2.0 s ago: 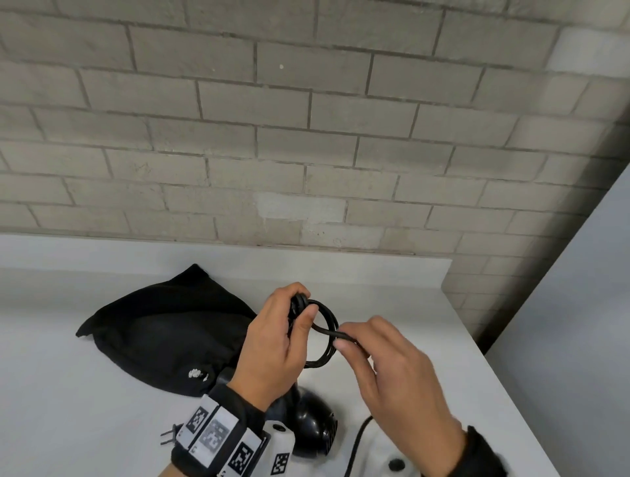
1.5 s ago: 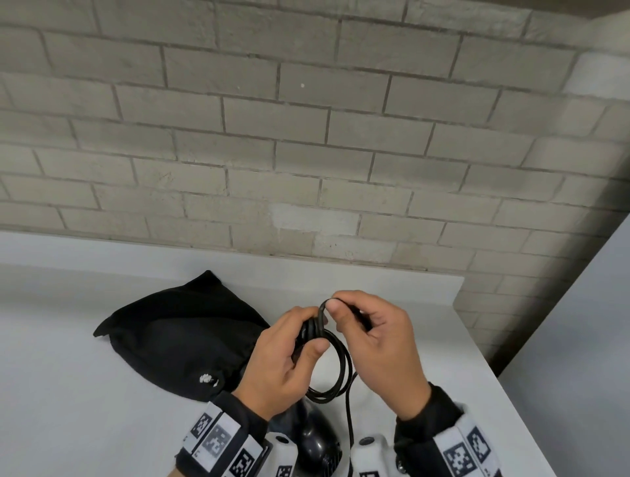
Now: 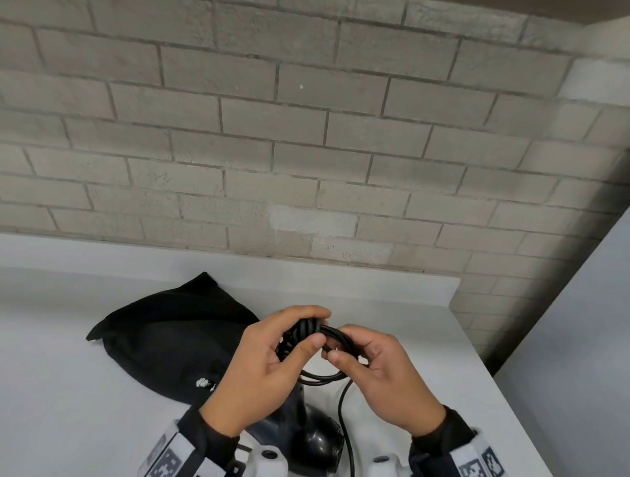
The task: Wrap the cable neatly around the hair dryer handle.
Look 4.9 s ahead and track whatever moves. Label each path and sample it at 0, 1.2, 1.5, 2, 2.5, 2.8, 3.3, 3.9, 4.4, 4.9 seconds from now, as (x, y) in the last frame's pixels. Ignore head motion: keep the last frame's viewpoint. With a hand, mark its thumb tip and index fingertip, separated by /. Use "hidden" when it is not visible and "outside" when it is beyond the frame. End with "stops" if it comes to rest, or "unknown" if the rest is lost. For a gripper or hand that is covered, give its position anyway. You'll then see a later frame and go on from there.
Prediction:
black hair dryer with power cord: (300, 423) (306, 426) (311, 425) (310, 426) (312, 428) (306, 422) (305, 421) (307, 421) (296, 425) (305, 429)
left hand: (321, 335)/(326, 310) (309, 330)/(321, 320) (315, 331)/(324, 318) (309, 329)/(314, 315) (319, 332)/(326, 323) (311, 324)/(317, 316) (312, 319)/(316, 311) (312, 316)/(316, 308) (311, 320)/(317, 311) (316, 325)/(320, 316)
right hand: (329, 350)/(320, 347) (323, 395)/(335, 330) (333, 355)/(328, 352) (324, 354)/(329, 347) (353, 321)/(358, 360) (339, 354)/(331, 353) (338, 372)/(347, 376) (404, 379)/(373, 380) (312, 429)/(305, 423) (333, 437)/(316, 402)

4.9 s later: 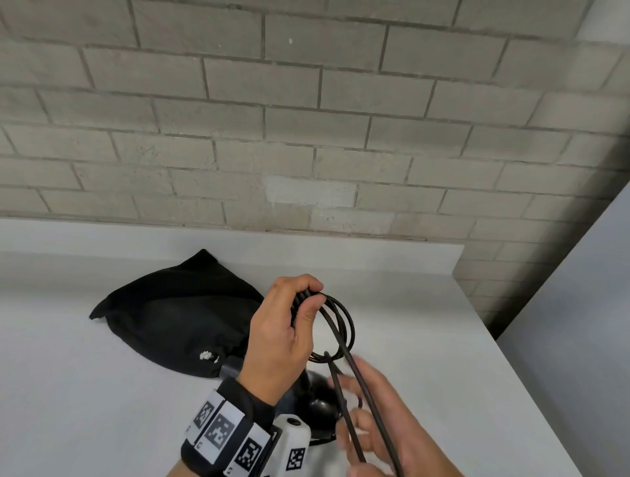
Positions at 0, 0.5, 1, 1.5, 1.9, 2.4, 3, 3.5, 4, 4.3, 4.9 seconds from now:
left hand: (314, 294)/(318, 285) (307, 293)/(311, 283) (308, 291)/(313, 283) (310, 287)/(315, 283) (309, 289)/(312, 289) (310, 289)/(312, 290) (309, 290)/(313, 290) (305, 288)/(313, 287) (297, 288)/(309, 288) (296, 289)/(308, 287) (304, 300)/(309, 265)
right hand: (334, 402)/(317, 370) (363, 383)/(328, 350) (386, 367)/(364, 367) (534, 356)/(507, 362) (415, 349)/(424, 330) (344, 330)/(340, 329) (569, 342)/(565, 343) (488, 414)/(480, 408) (351, 357)/(361, 307) (355, 320)/(353, 325) (323, 267)/(325, 280)

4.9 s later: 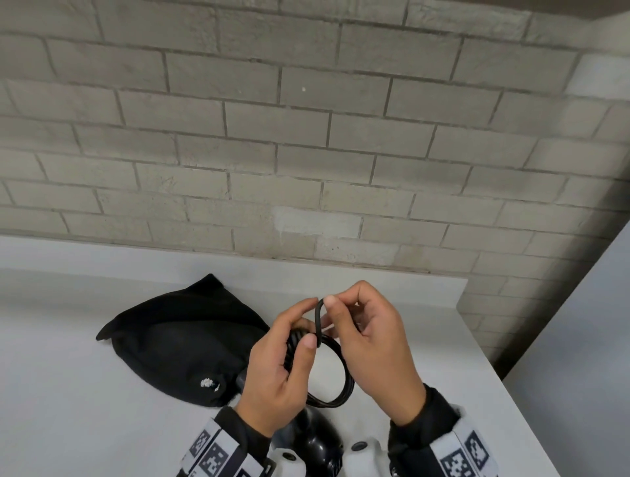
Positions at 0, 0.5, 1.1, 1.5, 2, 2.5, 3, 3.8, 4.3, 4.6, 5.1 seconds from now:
left hand: (308, 332)/(314, 298) (307, 336)/(304, 315) (309, 325)/(310, 309) (310, 328)/(309, 314) (316, 329)/(316, 314) (311, 328)/(314, 326) (316, 336)/(317, 331) (317, 325)/(317, 322) (316, 323)/(312, 316) (316, 322)/(314, 318) (315, 327)/(315, 322)
right hand: (327, 300)/(329, 313) (314, 319)/(312, 335) (320, 371)/(311, 335) (311, 393)/(324, 330) (321, 367)/(322, 386) (339, 371)/(355, 375) (392, 344)/(378, 363) (359, 376)/(355, 377) (464, 343)/(449, 340) (402, 381)/(405, 365) (368, 361)/(367, 359)

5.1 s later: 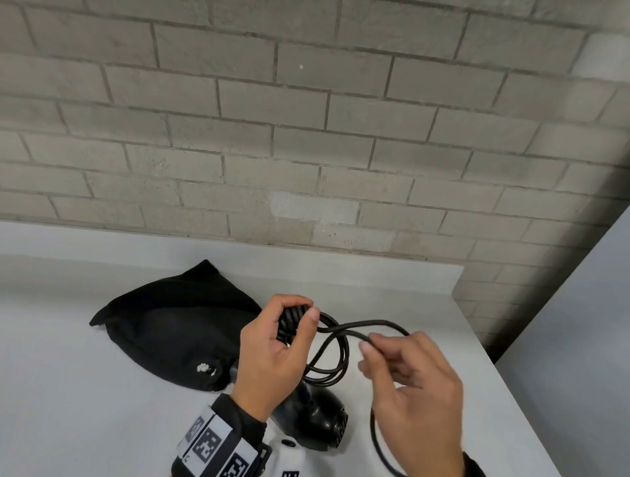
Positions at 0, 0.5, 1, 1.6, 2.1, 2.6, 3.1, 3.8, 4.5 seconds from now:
black hair dryer with power cord: (305, 408) (304, 402) (306, 402) (306, 405) (307, 410) (309, 406) (307, 400) (315, 400) (313, 399)
left hand: (313, 312)/(312, 307) (313, 307)/(312, 302) (313, 304)/(309, 297) (314, 305)/(308, 302) (326, 327)/(317, 312) (311, 324)/(303, 315) (308, 310)/(311, 290) (320, 311)/(315, 292) (322, 311)/(317, 297)
right hand: (366, 346)/(365, 343) (560, 378)/(556, 383) (495, 405)/(485, 411) (349, 343)/(348, 312) (329, 292)/(327, 295) (329, 313)/(309, 321) (316, 364)/(331, 311) (336, 322)/(336, 353) (366, 333)/(364, 354)

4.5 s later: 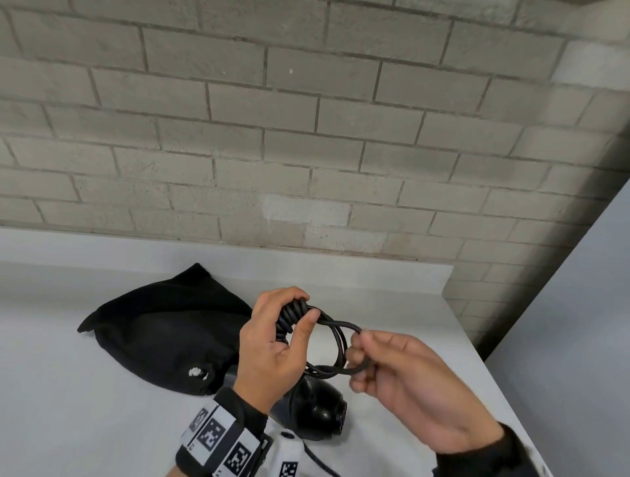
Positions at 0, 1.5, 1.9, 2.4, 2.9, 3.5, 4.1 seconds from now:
right hand: (356, 333)/(354, 354) (327, 368)/(325, 362) (469, 349)/(423, 335) (419, 354)/(435, 334) (386, 347)/(378, 344) (478, 428)/(494, 454) (382, 373)/(388, 358)

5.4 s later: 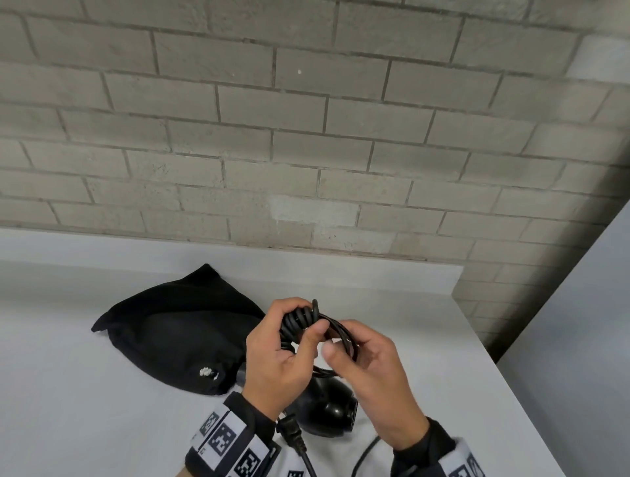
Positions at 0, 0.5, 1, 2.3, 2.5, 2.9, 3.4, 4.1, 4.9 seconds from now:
left hand: (322, 323)/(313, 312) (321, 313)/(310, 307) (322, 315)/(310, 304) (317, 309)/(313, 295) (318, 309)/(315, 295) (310, 309)/(305, 297) (318, 308)/(314, 299) (312, 304)/(305, 295) (319, 309)/(311, 296)
right hand: (326, 340)/(318, 329) (323, 354)/(339, 327) (348, 326)/(343, 354) (355, 400)/(347, 355) (329, 387)/(328, 364) (446, 341)/(414, 338) (327, 405)/(337, 365) (527, 353)/(468, 332) (360, 343)/(354, 342)

